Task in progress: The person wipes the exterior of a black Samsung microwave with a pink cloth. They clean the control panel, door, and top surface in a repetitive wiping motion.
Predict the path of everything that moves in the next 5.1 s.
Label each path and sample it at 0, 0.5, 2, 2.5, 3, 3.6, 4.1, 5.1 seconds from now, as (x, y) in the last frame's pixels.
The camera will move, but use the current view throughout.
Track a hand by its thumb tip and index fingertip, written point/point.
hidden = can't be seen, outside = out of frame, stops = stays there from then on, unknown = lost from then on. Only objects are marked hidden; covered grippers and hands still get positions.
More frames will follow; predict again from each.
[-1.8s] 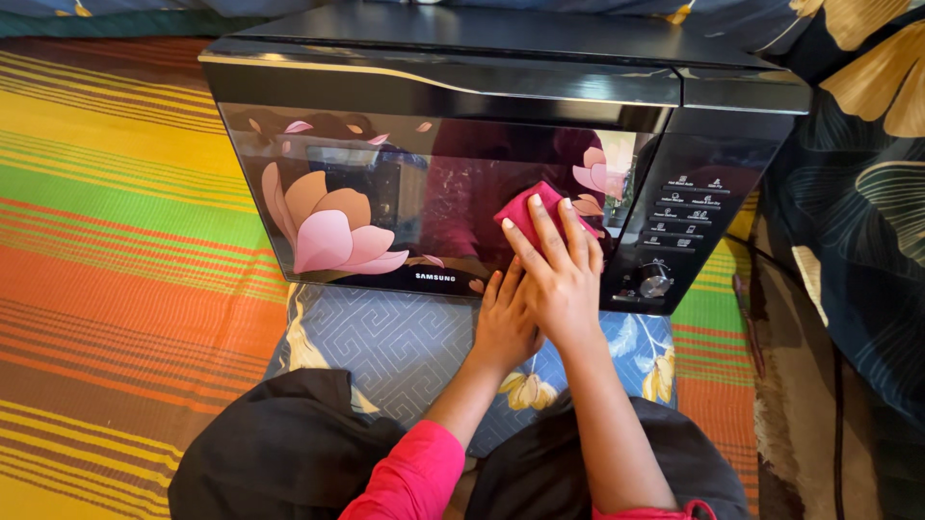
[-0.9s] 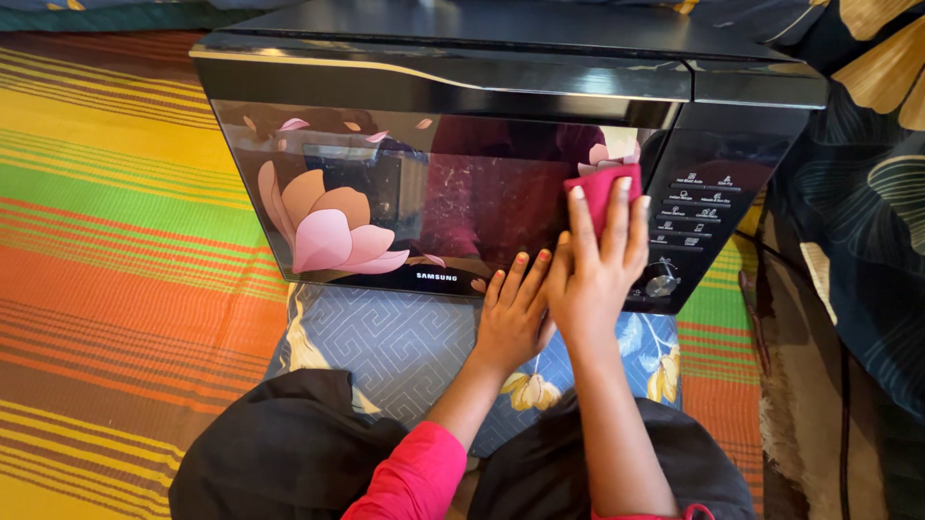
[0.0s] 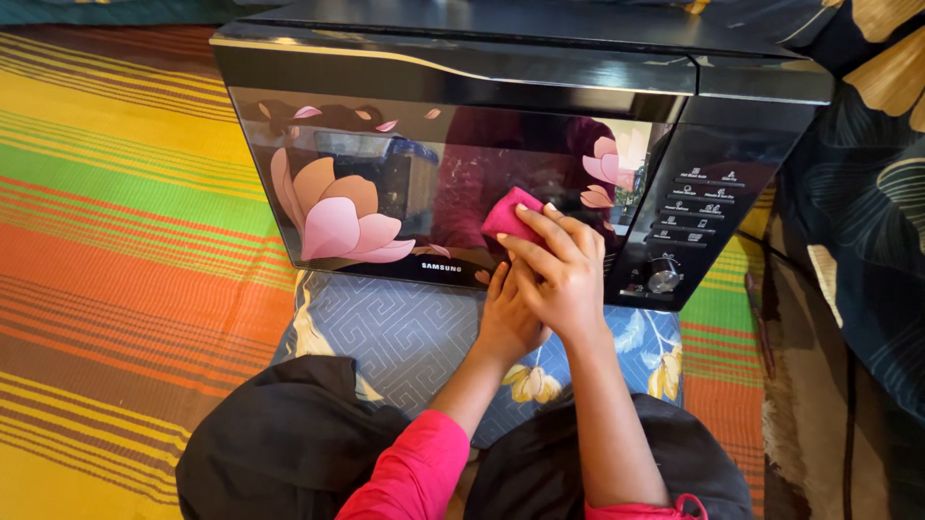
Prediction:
pink cloth: (517, 220) (530, 236) (585, 225) (544, 229) (581, 211) (545, 226) (515, 216) (529, 213)
left hand: (554, 307)/(550, 262) (555, 307)/(553, 273) (556, 303)/(554, 261) (538, 285)/(496, 253) (534, 284)/(489, 262) (540, 295)/(491, 273) (556, 263)/(531, 213) (569, 242)/(574, 204)
right hand: (517, 260)/(506, 234) (520, 250)/(559, 200) (562, 242)/(566, 211) (489, 271)/(501, 224) (541, 231)/(553, 194) (503, 247)/(543, 198) (545, 239)/(543, 202) (586, 219)/(629, 180)

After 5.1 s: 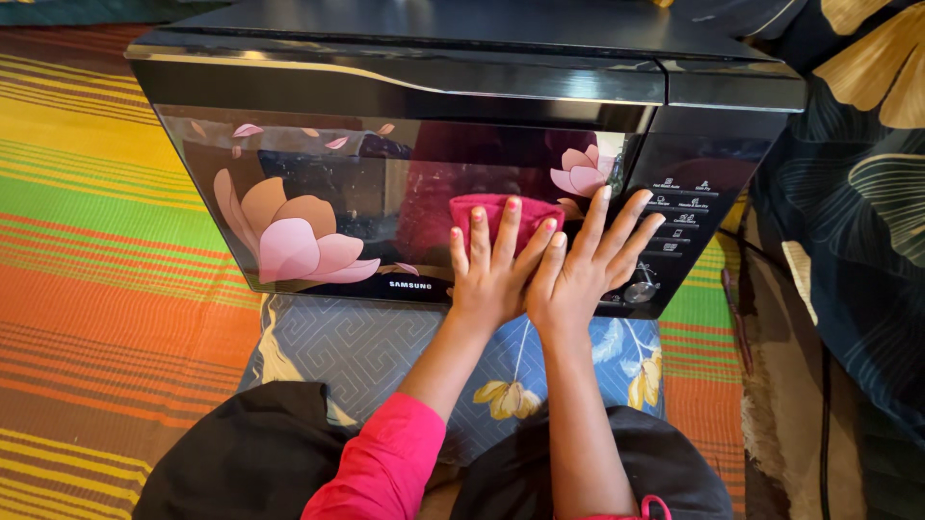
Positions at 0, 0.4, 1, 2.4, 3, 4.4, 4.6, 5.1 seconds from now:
pink cloth: (503, 224) (479, 267) (424, 270) (570, 176) (494, 180) (319, 250) (355, 259) (467, 288)
left hand: (546, 252)/(550, 215) (522, 303)/(520, 262) (477, 296)/(455, 253) (590, 234)/(621, 174) (514, 247)/(536, 183) (378, 262)/(317, 225) (414, 272)/(360, 235) (510, 328)/(502, 279)

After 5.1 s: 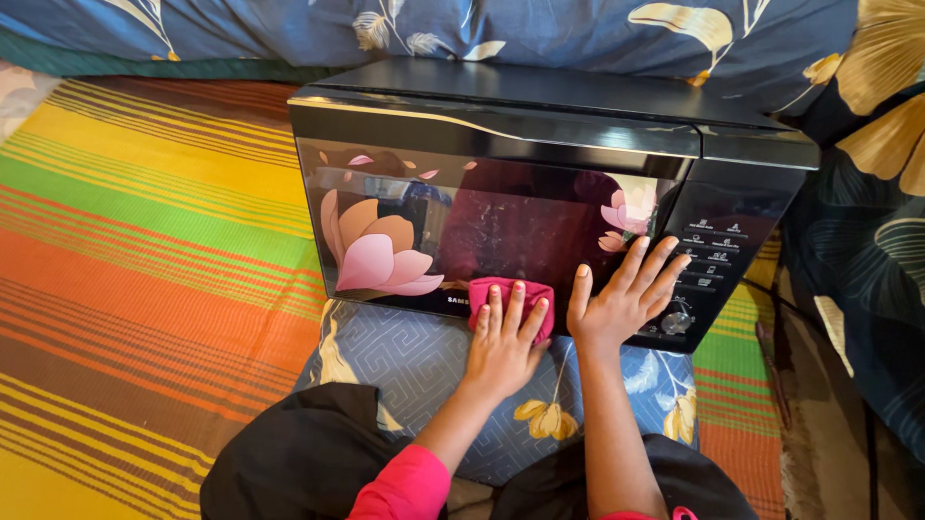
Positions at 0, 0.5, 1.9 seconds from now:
pink cloth: (510, 305) (412, 294) (463, 165)
left hand: (548, 345)/(543, 299) (457, 319)/(429, 276) (510, 213)/(499, 152)

